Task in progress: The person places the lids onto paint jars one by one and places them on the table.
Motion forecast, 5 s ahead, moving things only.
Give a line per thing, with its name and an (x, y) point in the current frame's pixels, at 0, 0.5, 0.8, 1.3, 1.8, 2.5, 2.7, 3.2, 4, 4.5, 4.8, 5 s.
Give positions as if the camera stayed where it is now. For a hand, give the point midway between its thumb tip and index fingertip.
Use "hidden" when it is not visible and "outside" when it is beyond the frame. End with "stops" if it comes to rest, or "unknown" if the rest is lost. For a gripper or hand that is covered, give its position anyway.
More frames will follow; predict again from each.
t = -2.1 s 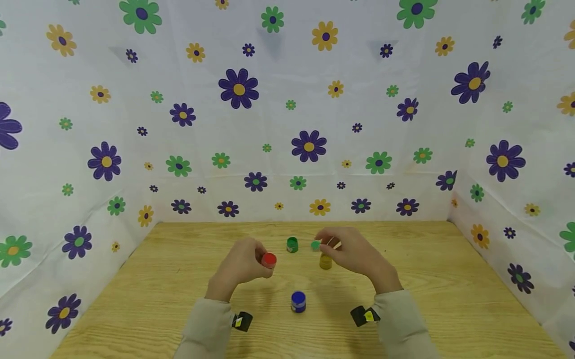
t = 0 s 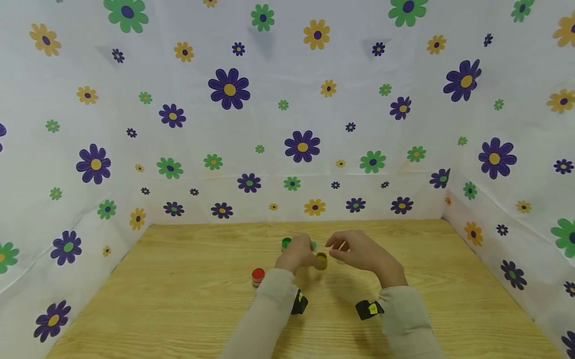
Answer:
yellow paint jar: (321, 261) (323, 263) (324, 263) (314, 263) (294, 277) (291, 284) stops
yellow jar lid: (341, 258) (341, 258) (341, 258) (341, 258) (341, 258) (345, 262) (345, 261) (327, 260) (309, 267) (298, 276) stops
left hand: (308, 254) (312, 260) (312, 261) (303, 266) (287, 279) stops
right hand: (317, 246) (318, 248) (320, 247) (323, 247) (324, 253) (330, 261) (328, 260) (309, 258) (294, 266) (287, 273) stops

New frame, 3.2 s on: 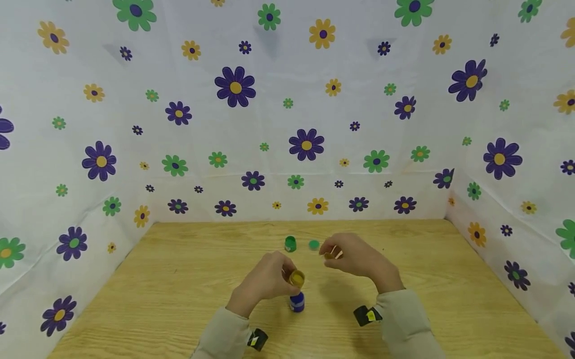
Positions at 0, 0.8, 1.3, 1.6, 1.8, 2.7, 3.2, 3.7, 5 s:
yellow jar lid: (329, 256) (312, 262) (301, 270) (300, 272) stops
right hand: (312, 254) (296, 262) (290, 268) (289, 270) (287, 270) (290, 262) (290, 272) stops

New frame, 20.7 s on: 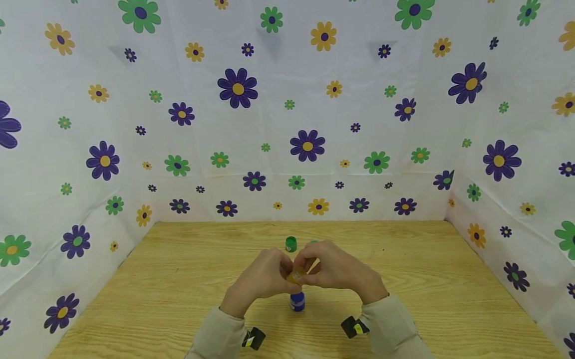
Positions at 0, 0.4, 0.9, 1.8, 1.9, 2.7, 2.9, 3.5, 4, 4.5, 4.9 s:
yellow paint jar: (294, 277) (294, 277) (291, 266) (292, 263) (293, 263) (299, 266) stops
yellow jar lid: (299, 274) (299, 273) (296, 262) (294, 260) (294, 260) (300, 263) stops
left hand: (290, 279) (291, 279) (289, 267) (284, 265) (284, 265) (291, 266) (286, 255) (279, 240) (282, 242) stops
right hand: (288, 271) (288, 271) (286, 260) (298, 244) (298, 244) (299, 245) (301, 245) (303, 246) (303, 245) (306, 245) (311, 245)

